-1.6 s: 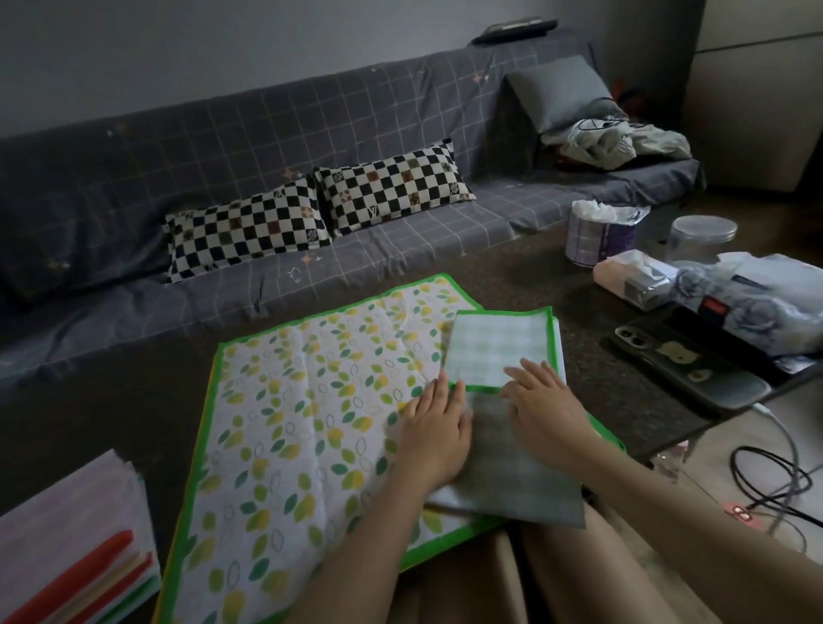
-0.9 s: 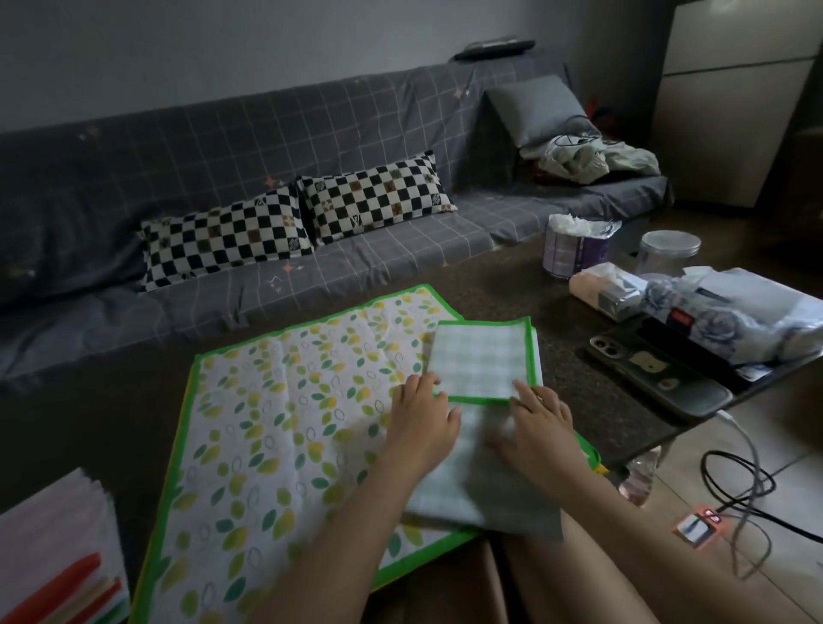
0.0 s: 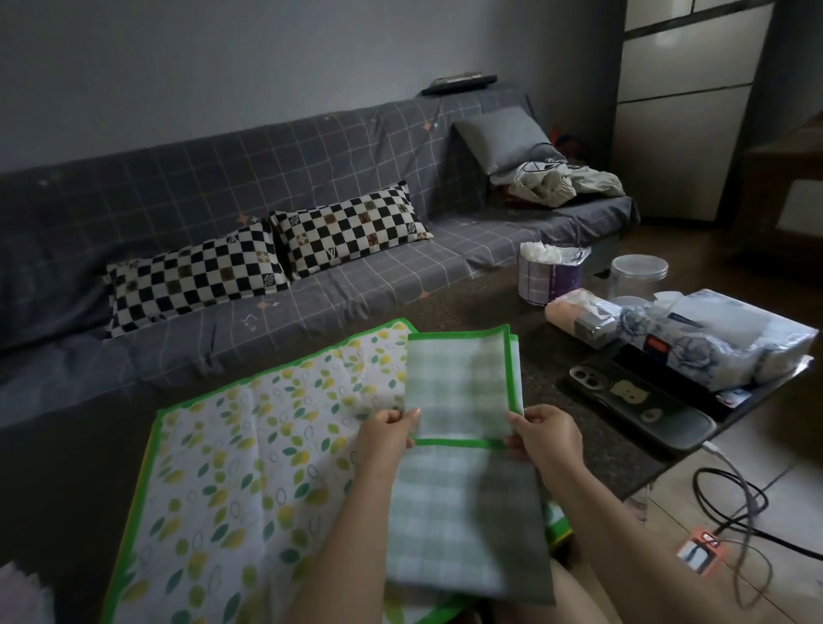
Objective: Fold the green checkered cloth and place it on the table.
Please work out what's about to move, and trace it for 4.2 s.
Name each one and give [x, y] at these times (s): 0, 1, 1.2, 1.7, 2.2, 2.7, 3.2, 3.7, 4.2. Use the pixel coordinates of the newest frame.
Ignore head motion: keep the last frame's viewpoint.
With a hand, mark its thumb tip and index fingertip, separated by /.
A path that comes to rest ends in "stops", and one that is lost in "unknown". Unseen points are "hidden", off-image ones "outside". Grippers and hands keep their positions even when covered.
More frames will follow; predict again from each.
green checkered cloth: [465, 461] [460, 511] [459, 513] [471, 522] [451, 514] [430, 508] [187, 533] outside outside
left hand: [417, 407]/[411, 420] [361, 447]/[384, 468] [377, 460]/[384, 463] [439, 484]/[423, 435] [407, 485]/[348, 461] [363, 491]/[335, 461] [101, 559]/[60, 515] outside outside
right hand: [508, 413]/[512, 418] [473, 414]/[471, 436] [467, 448]/[462, 441] [458, 460]/[447, 429] [474, 465]/[494, 421] [460, 460]/[475, 425] [259, 468]/[273, 417] outside/[26, 486] outside

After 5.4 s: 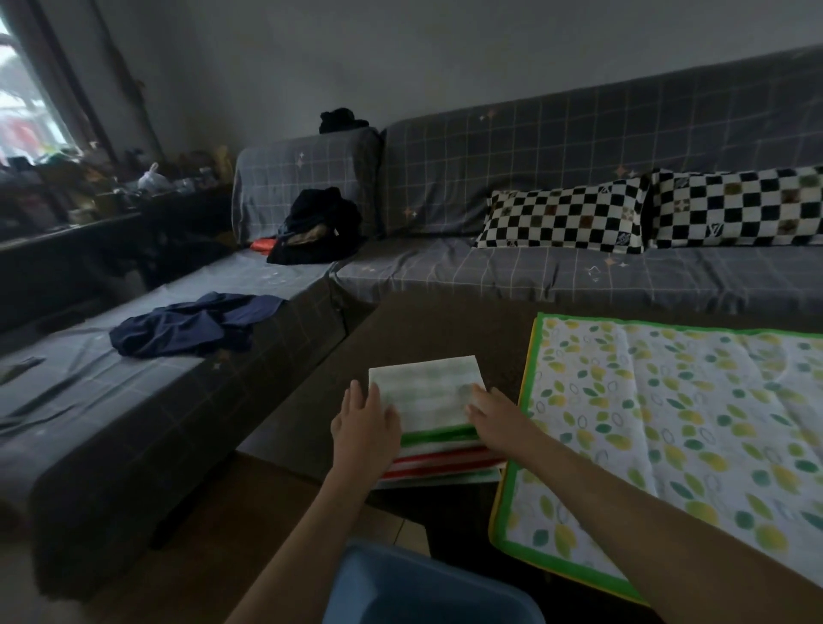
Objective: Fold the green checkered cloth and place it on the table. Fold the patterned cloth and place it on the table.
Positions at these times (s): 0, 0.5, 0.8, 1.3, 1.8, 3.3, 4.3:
lemon and leaf patterned cloth: [688, 431] [688, 431] [688, 431] [688, 431] [688, 431] [707, 490] [703, 482]
left hand: [393, 402]/[375, 378] [511, 434]/[512, 413] [644, 523]/[647, 498] outside/[760, 596] outside/[770, 601] [736, 409]/[719, 420] [742, 490]/[725, 440]
right hand: [464, 401]/[471, 380] [550, 431]/[541, 402] [699, 523]/[676, 480] outside/[812, 608] outside [807, 426]/[812, 430] outside

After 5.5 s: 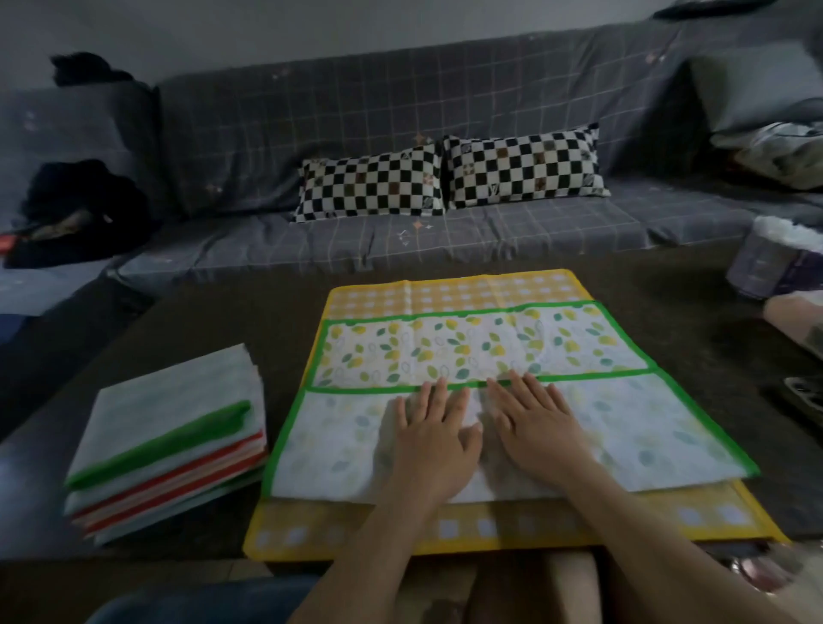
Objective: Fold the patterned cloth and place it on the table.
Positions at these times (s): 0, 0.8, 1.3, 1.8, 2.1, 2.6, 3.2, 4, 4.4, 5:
lemon and leaf patterned cloth: [482, 396] [476, 400] [477, 398] [471, 408] [471, 403] [488, 393] [501, 441] [499, 448] [502, 445] [494, 449]
left hand: [477, 418]/[464, 379] [394, 412]/[383, 383] [442, 326]/[441, 318] [439, 316]/[429, 308] [445, 305]/[426, 309] [433, 294]/[431, 299] [445, 455]/[446, 465] [487, 442]/[482, 445] [491, 409]/[484, 374] [489, 407]/[482, 369]
right hand: [497, 403]/[490, 370] [495, 403]/[488, 367] [497, 318]/[492, 304] [492, 311]/[496, 303] [492, 300]/[499, 296] [519, 292]/[526, 289] [558, 447]/[556, 448] [559, 483]/[559, 482] [544, 445]/[540, 441] [601, 388]/[606, 358]

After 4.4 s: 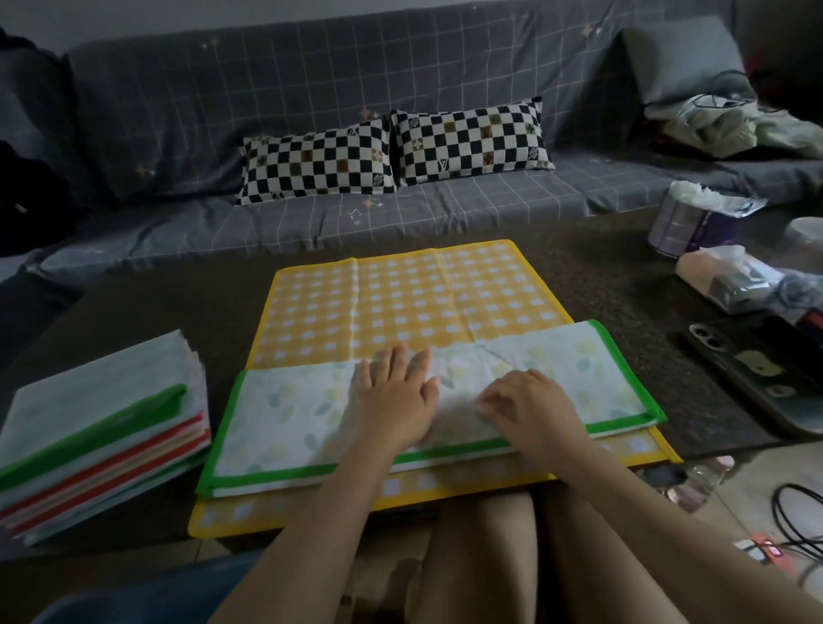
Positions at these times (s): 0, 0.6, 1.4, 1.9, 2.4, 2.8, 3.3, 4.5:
lemon and leaf patterned cloth: [444, 407] [438, 412] [437, 408] [428, 408] [425, 409] [451, 395] [447, 398] [512, 389]
left hand: [432, 374]/[426, 342] [430, 373]/[423, 337] [426, 372]/[418, 341] [311, 385]/[298, 357] [315, 385]/[300, 359] [309, 401]/[278, 380] [268, 353]/[253, 350] [473, 334]/[457, 347]
right hand: [480, 402]/[478, 399] [533, 346]/[538, 319] [452, 351]/[450, 326] [434, 371]/[437, 336] [402, 384]/[412, 359] [349, 458]/[356, 392] [350, 462]/[356, 390] [486, 381]/[493, 367]

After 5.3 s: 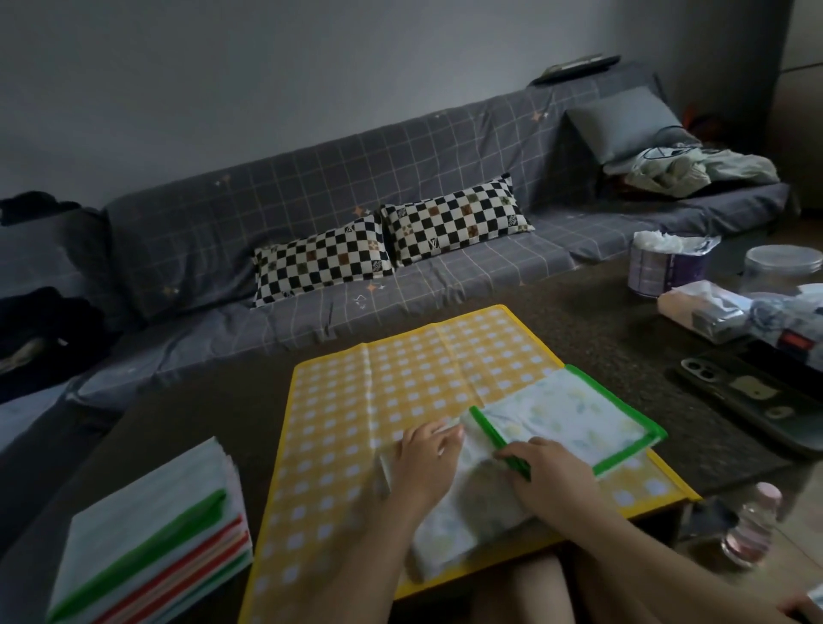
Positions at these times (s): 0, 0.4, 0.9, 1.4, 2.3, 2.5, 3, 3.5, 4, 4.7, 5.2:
lemon and leaf patterned cloth: [514, 457] [537, 439] [538, 436] [542, 437] [537, 427] [537, 425] [547, 469] [547, 474] [542, 476] [512, 455] [345, 433]
left hand: [457, 427]/[462, 422] [505, 458]/[497, 440] [523, 448]/[499, 408] [517, 413]/[507, 420] [481, 387]/[477, 398] [462, 382]/[475, 393] [442, 385]/[488, 416] [512, 423]/[505, 414] [516, 444]/[485, 409] [456, 432]/[438, 409] [285, 444]/[260, 422]
right hand: [502, 458]/[487, 441] [555, 413]/[528, 410] [547, 437]/[554, 400] [565, 416]/[573, 389] [581, 393]/[582, 398] [588, 390]/[585, 392] [600, 374]/[584, 411] [564, 427]/[555, 399] [561, 440]/[579, 404] [550, 424]/[559, 386] [392, 398]/[400, 365]

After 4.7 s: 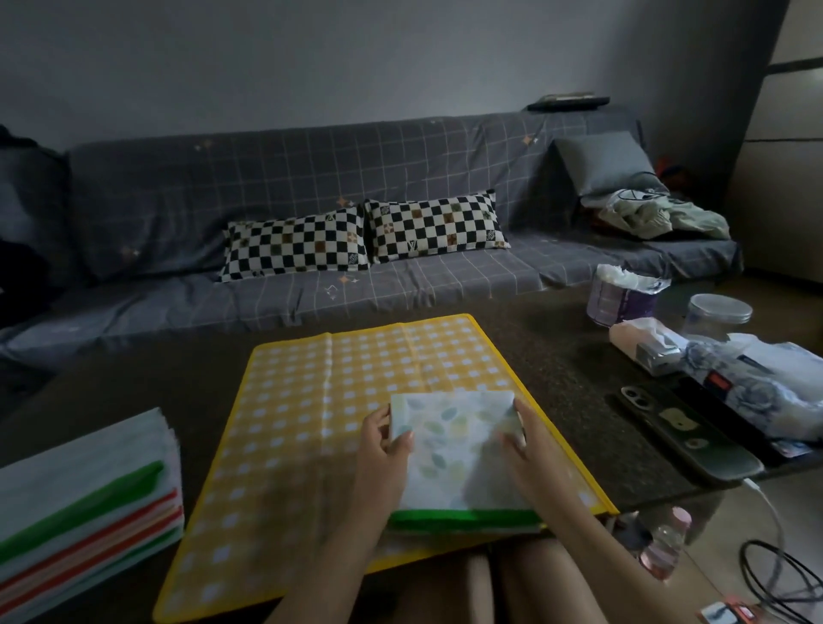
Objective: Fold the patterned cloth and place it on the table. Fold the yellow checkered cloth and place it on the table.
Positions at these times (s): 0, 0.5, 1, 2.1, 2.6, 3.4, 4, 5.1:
lemon and leaf patterned cloth: [458, 457] [299, 417] [106, 420] [81, 479] [89, 486] [71, 478] stops
yellow checkered cloth: [354, 431] [354, 431] [354, 431] [354, 431] [354, 431] [354, 431] [354, 431] [368, 471]
left hand: [408, 429]/[394, 405] [235, 421]/[212, 397] [12, 437]/[36, 430] [7, 499]/outside [46, 512]/[7, 485] [125, 501]/[156, 479] [386, 541]/[390, 532] [394, 519]/[392, 532]
right hand: [497, 431]/[511, 396] [351, 389]/[363, 357] [165, 382]/[196, 350] [149, 460]/[164, 425] [149, 474]/[167, 438] [202, 460]/[198, 432] [423, 506]/[409, 500] [440, 511]/[441, 521]

